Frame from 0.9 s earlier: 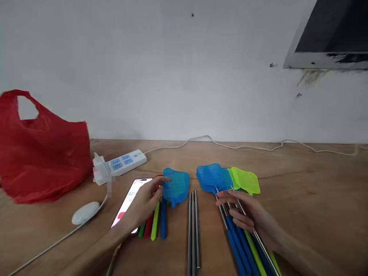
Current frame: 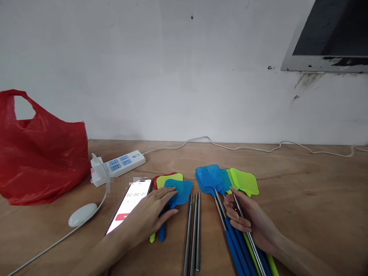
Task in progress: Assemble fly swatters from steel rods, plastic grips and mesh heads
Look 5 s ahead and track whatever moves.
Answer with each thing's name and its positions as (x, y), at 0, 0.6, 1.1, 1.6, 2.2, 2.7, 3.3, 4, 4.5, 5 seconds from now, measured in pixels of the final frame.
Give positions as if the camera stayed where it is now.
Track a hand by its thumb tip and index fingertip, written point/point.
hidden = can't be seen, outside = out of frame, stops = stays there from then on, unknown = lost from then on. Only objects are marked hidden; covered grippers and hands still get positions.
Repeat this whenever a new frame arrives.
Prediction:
steel rod: (247, 230) (249, 230) (209, 210) (205, 206) (209, 220) (203, 217) (201, 216) (202, 209) (217, 224) (208, 233)
left hand: (175, 210)/(178, 193) (178, 202)/(180, 185) (180, 207)/(187, 207) (184, 216)/(181, 225) (187, 230)/(182, 244) (180, 226)/(169, 240) (181, 227)/(174, 237) (193, 223)/(184, 237) (185, 232)/(196, 232) (189, 241)/(202, 224)
right hand: (228, 188)/(227, 205) (233, 184)/(233, 207) (230, 188)/(220, 195) (219, 199)/(219, 203) (220, 216)/(232, 230) (229, 210)/(234, 220) (233, 212)/(238, 228) (224, 192)/(226, 204) (215, 190)/(229, 197) (218, 198)/(212, 197)

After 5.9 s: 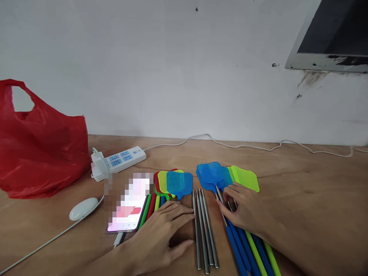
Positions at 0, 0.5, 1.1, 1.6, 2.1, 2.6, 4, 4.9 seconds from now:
blue mesh swatter head: (212, 173) (212, 173) (215, 151) (231, 162) (239, 166) (252, 174) (249, 180) (248, 183)
steel rod: (220, 195) (223, 199) (231, 184) (225, 192) (217, 197) (215, 201) (207, 210) (209, 208)
blue plastic grip: (241, 247) (241, 247) (249, 224) (219, 234) (195, 224) (190, 224) (174, 230) (182, 227)
left hand: (190, 244)/(201, 220) (189, 240)/(199, 226) (188, 240)/(198, 229) (186, 228)/(193, 231) (190, 220)/(190, 229) (191, 229)/(188, 226) (193, 225)/(182, 239) (192, 225)/(181, 238)
right hand: (219, 199)/(228, 206) (223, 201)/(230, 209) (227, 182)/(224, 186) (225, 185)/(221, 183) (227, 184)/(220, 181) (226, 192)/(223, 191) (227, 191)/(224, 192) (232, 184)/(221, 196)

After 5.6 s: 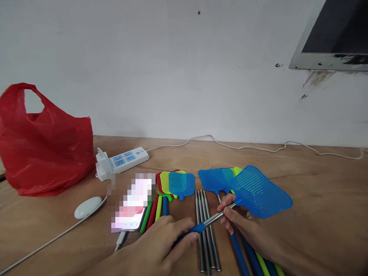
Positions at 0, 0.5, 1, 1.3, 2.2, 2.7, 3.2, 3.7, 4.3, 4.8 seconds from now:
blue mesh swatter head: (260, 192) (268, 174) (259, 175) (258, 175) (232, 165) (222, 163) (202, 182) (197, 191) (191, 196) (178, 174)
steel rod: (219, 215) (224, 199) (222, 211) (222, 213) (247, 234) (252, 224) (254, 237) (255, 242) (248, 236) (236, 216)
blue plastic grip: (189, 234) (176, 235) (171, 201) (171, 204) (168, 213) (170, 220) stops
left hand: (196, 235)/(190, 251) (194, 222)/(192, 231) (176, 201)/(178, 189) (176, 204)/(176, 183) (167, 211)/(176, 209) (176, 211)/(179, 215) (175, 200)/(179, 188) (177, 199)/(182, 191) (180, 199)/(179, 196) (165, 176)/(162, 172)
right hand: (222, 207)/(218, 211) (242, 180)/(244, 186) (234, 185)/(237, 192) (231, 187)/(236, 195) (232, 183)/(236, 203) (232, 185)/(236, 201) (223, 201)/(235, 222) (222, 209)/(235, 232) (216, 213)/(239, 233) (222, 197)/(233, 220)

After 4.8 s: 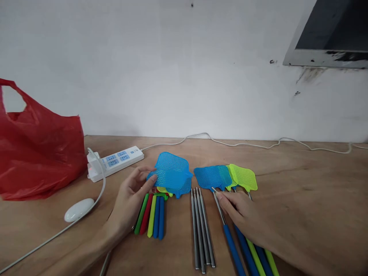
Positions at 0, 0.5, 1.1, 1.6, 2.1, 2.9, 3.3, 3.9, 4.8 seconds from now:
blue mesh swatter head: (171, 173) (188, 201) (175, 182) stops
steel rod: (230, 213) (246, 225) (248, 219) (246, 215) (237, 215) (218, 221) (211, 229) stops
blue mesh swatter head: (207, 177) (207, 177) (207, 177) (207, 177) (207, 177) (207, 177) (207, 177) (207, 177) (223, 154)
steel rod: (220, 209) (220, 209) (220, 209) (220, 209) (220, 209) (220, 209) (220, 209) (217, 202) (226, 184)
blue plastic grip: (234, 250) (234, 250) (234, 250) (234, 250) (234, 250) (234, 250) (234, 250) (235, 254) (231, 223)
left hand: (158, 175)/(156, 172) (170, 186)/(172, 185) (168, 182)/(169, 185) (166, 186)/(165, 187) (171, 200)/(171, 205) (176, 219)/(177, 225) (176, 221)/(178, 225) (179, 228)/(189, 227) (180, 238)/(198, 222)
right hand: (217, 194)/(227, 217) (217, 187)/(203, 199) (224, 180)/(214, 184) (232, 174)/(224, 187) (230, 176)/(226, 195) (210, 200)/(210, 180) (214, 199)/(210, 197) (221, 208)/(227, 215) (225, 179)/(224, 183)

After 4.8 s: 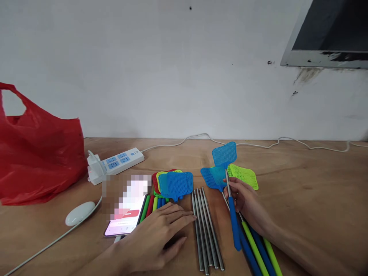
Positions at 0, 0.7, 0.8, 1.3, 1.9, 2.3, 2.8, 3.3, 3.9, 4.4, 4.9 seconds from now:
blue mesh swatter head: (224, 155) (239, 159) (241, 160) (246, 165) (252, 170) (254, 175) (251, 174) (255, 176) (256, 171) (262, 173) (258, 175)
steel rod: (228, 185) (226, 194) (225, 195) (222, 193) (219, 195) (217, 193) (217, 196) (220, 198) (216, 199) (221, 195) (219, 193)
blue plastic grip: (235, 224) (216, 234) (212, 232) (200, 222) (190, 220) (186, 212) (189, 213) (193, 215) (182, 221) (183, 217) (184, 214)
left hand: (183, 239)/(201, 224) (182, 242)/(204, 227) (182, 242)/(202, 226) (180, 231)/(198, 229) (185, 228)/(181, 233) (181, 219)/(181, 223) (195, 214)/(195, 216) (206, 210)/(201, 217) (193, 216)/(187, 230) (192, 214)/(187, 224) (189, 213)/(188, 216)
right hand: (227, 179)/(225, 184) (229, 180)/(223, 188) (230, 180)/(223, 187) (230, 183)/(223, 187) (229, 186)/(219, 186) (228, 184)/(223, 185) (226, 188)/(223, 191) (229, 190)/(224, 190) (231, 184)/(229, 186) (244, 177)/(235, 183) (237, 178)/(232, 184)

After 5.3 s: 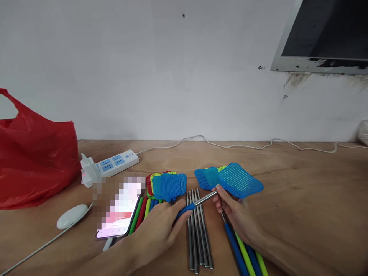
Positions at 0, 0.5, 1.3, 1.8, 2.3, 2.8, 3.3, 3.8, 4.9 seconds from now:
blue mesh swatter head: (240, 181) (247, 177) (247, 163) (229, 159) (200, 174) (184, 190) (180, 195) (181, 203) (171, 186)
steel rod: (206, 198) (211, 199) (218, 209) (231, 220) (248, 231) (247, 243) (242, 238) (241, 227) (242, 223)
blue plastic grip: (183, 212) (188, 215) (172, 204) (153, 218) (146, 233) stops
left hand: (190, 212)/(188, 217) (195, 217)/(195, 224) (174, 204)/(178, 193) (157, 203)/(154, 196) (162, 191)/(163, 180) (171, 185)/(170, 193) (171, 180)/(170, 191) (175, 184)/(174, 192) (163, 186)/(162, 191)
right hand: (217, 187)/(214, 191) (217, 189)/(208, 196) (224, 182)/(222, 195) (222, 182)/(227, 202) (215, 191)/(224, 209) (207, 212)/(224, 230) (204, 210)/(226, 222) (209, 194)/(199, 207) (214, 186)/(206, 196)

